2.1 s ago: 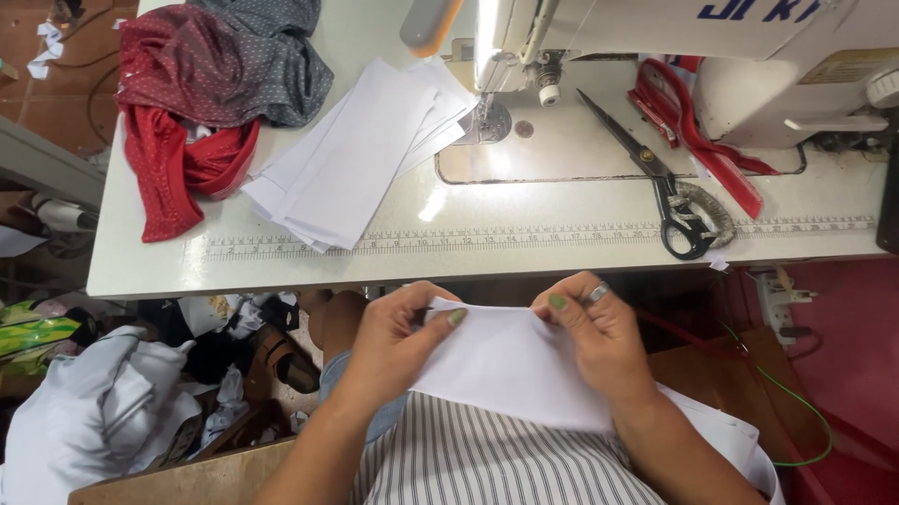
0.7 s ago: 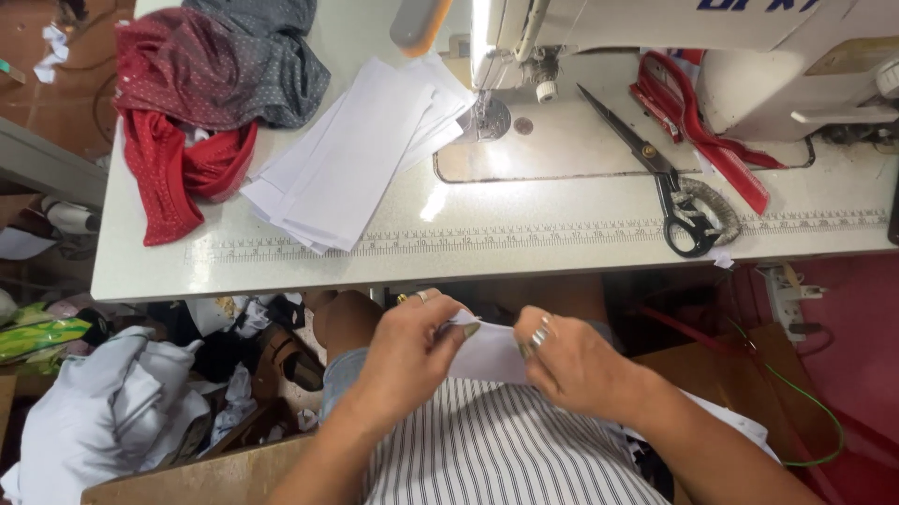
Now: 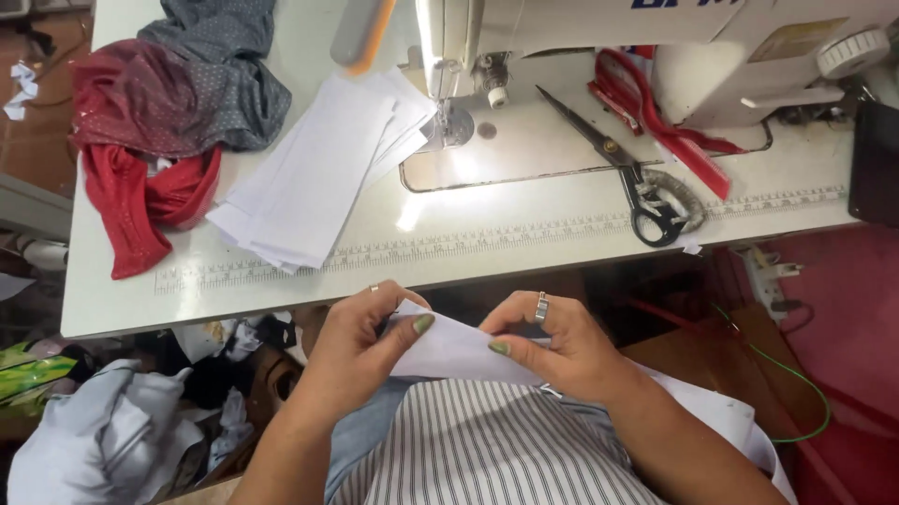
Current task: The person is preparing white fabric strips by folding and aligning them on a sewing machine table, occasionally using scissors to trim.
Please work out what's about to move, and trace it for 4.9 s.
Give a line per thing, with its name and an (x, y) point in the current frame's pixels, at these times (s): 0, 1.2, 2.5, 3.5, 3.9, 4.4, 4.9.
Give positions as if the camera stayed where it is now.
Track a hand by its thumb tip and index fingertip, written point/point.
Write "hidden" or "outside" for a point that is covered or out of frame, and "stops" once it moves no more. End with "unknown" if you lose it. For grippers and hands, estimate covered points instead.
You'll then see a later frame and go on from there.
folded white fabric piece: (461, 351) (453, 350) (453, 346) (462, 377) (444, 322) (430, 258) (432, 252)
left hand: (426, 313)/(430, 320) (430, 322)/(432, 332) (439, 326)/(440, 312) (422, 335)/(429, 341) (394, 321)/(411, 313) (402, 213)/(391, 166) (453, 203)/(453, 170)
right hand: (499, 337)/(486, 328) (500, 341)/(485, 329) (470, 349)/(468, 337) (498, 354)/(480, 358) (471, 289)/(467, 291) (463, 249)/(440, 241) (462, 235)/(439, 226)

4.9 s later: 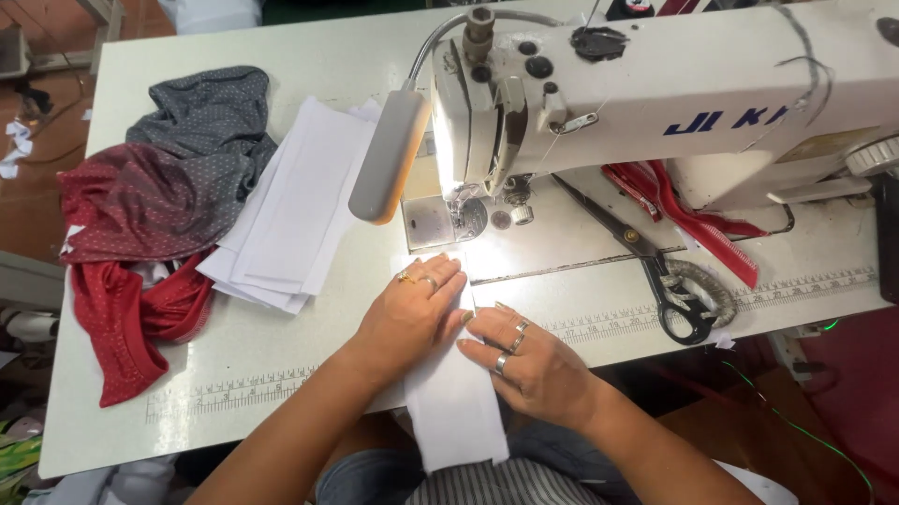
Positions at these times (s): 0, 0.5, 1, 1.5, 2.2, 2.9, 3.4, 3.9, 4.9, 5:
folded white fabric piece: (452, 372) (446, 336) (442, 327) (445, 328) (445, 328) (446, 314) (442, 321) (446, 329) (449, 321) (446, 315)
left hand: (470, 310)/(469, 274) (460, 288)/(459, 247) (460, 280)/(450, 231) (459, 281)/(447, 241) (456, 275)/(446, 236) (462, 336)/(453, 247) (475, 324)/(461, 282) (464, 324)/(467, 279) (467, 316)/(453, 275) (466, 312)/(452, 272)
right hand: (485, 356)/(460, 348) (478, 263)/(467, 247) (470, 268)/(463, 240) (465, 266)/(456, 235) (475, 266)/(465, 238) (475, 370)/(480, 357) (471, 383)/(475, 378) (496, 365)/(482, 327) (482, 367)/(480, 346) (481, 366)/(479, 343)

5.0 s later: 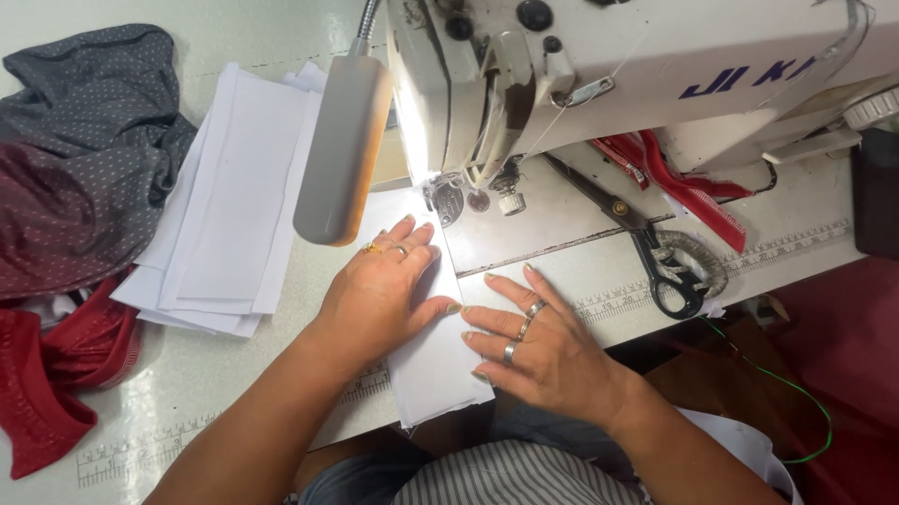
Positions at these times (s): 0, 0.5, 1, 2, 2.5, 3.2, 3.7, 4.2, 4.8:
folded white fabric piece: (428, 316) (422, 284) (417, 255) (405, 210) (403, 199) (409, 171) (353, 125) (360, 104) (357, 86)
left hand: (450, 308)/(431, 264) (438, 276)/(425, 224) (428, 238)/(416, 192) (442, 305)/(436, 258) (442, 300)/(432, 254) (426, 265)/(428, 265) (415, 212)/(414, 206) (372, 164)/(375, 137) (358, 99)/(337, 80)
right hand: (475, 371)/(470, 346) (468, 343)/(459, 314) (456, 302)/(447, 276) (492, 322)/(468, 316) (500, 321)/(469, 320) (487, 266)/(452, 264) (483, 243)/(449, 231) (509, 211)/(496, 192) (688, 297)/(672, 253)

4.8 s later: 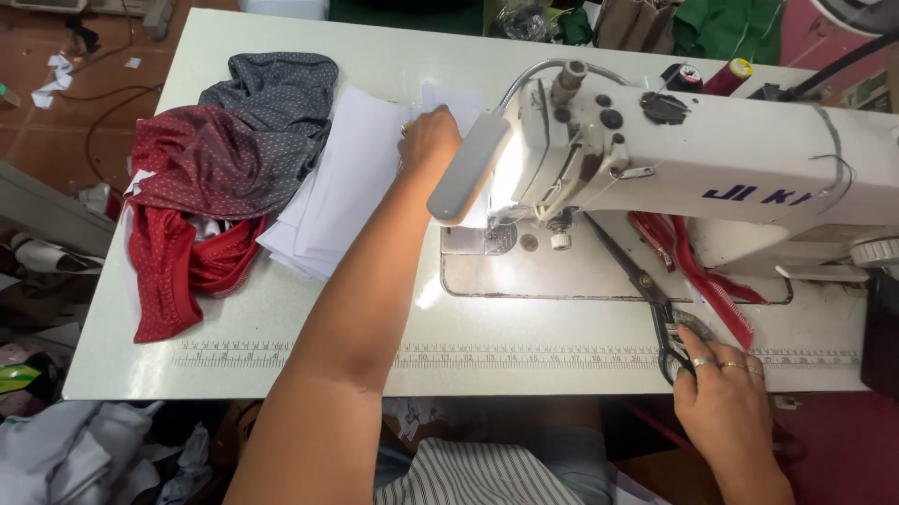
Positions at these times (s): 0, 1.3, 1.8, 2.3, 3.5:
folded white fabric piece: (457, 133) (403, 175) (309, 184) (325, 191) (287, 200)
stack of white fabric pieces: (340, 182) (393, 185) (323, 189) (334, 194) (294, 201)
black tailor's scissors: (656, 297) (656, 297) hidden hidden (482, 332)
left hand: (455, 143)/(443, 126) (397, 176)/(372, 157) (299, 186)/(289, 182) (312, 191)/(296, 181) (278, 225)/(267, 188)

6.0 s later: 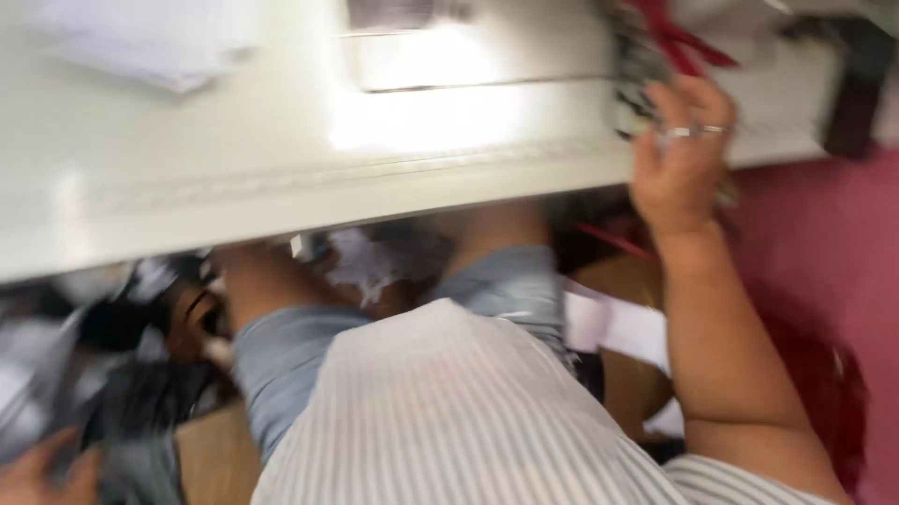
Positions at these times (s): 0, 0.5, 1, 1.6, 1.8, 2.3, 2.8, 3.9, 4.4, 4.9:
black tailor's scissors: (628, 56) outside outside outside outside outside outside outside outside (654, 133)
red and grey dotted garment: (126, 456) hidden hidden hidden hidden hidden hidden outside stops
long white fabric strip: (618, 325) (618, 294) (616, 305) (568, 250) (496, 230) (464, 195) (525, 211) (482, 231) (492, 241) (492, 251)
right hand: (649, 134)/(652, 90) (647, 312)/(656, 300) (633, 294)/(633, 294) (647, 231)/(624, 210) (539, 279)/(540, 255) (582, 244)/(566, 228) (619, 215)/(609, 205) (673, 125)/(676, 82) (659, 83)/(664, 14) (716, 180)/(647, 141)

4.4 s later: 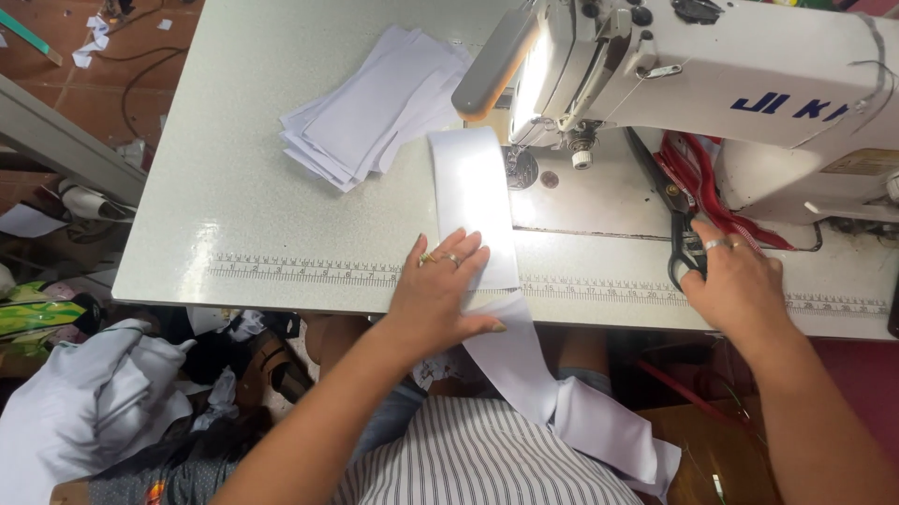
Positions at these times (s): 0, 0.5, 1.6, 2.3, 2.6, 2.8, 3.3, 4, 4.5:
black tailor's scissors: (677, 203) (678, 311) (563, 278) (695, 270) (692, 236) stops
long white fabric strip: (531, 372) (528, 379) (514, 387) (510, 365) (527, 370) (514, 350) outside outside outside
short white fabric piece: hidden hidden hidden (439, 166) (441, 158) (443, 155) (473, 265) (463, 357) (458, 423)
left hand: (498, 329)/(486, 252) (467, 333)/(483, 244) (472, 332)/(487, 245) (451, 286)/(454, 200) (456, 283)/(455, 199) (465, 277)/(457, 200) (475, 352)/(471, 292) (462, 332)/(476, 296) (495, 389)/(498, 353)
right hand: (694, 272)/(699, 222) (736, 362)/(680, 316) (624, 297)/(575, 278) (726, 337)/(728, 288) (638, 341)/(648, 348) (529, 395)/(546, 381) outside (598, 320)/(596, 303) (498, 347)/(496, 348)

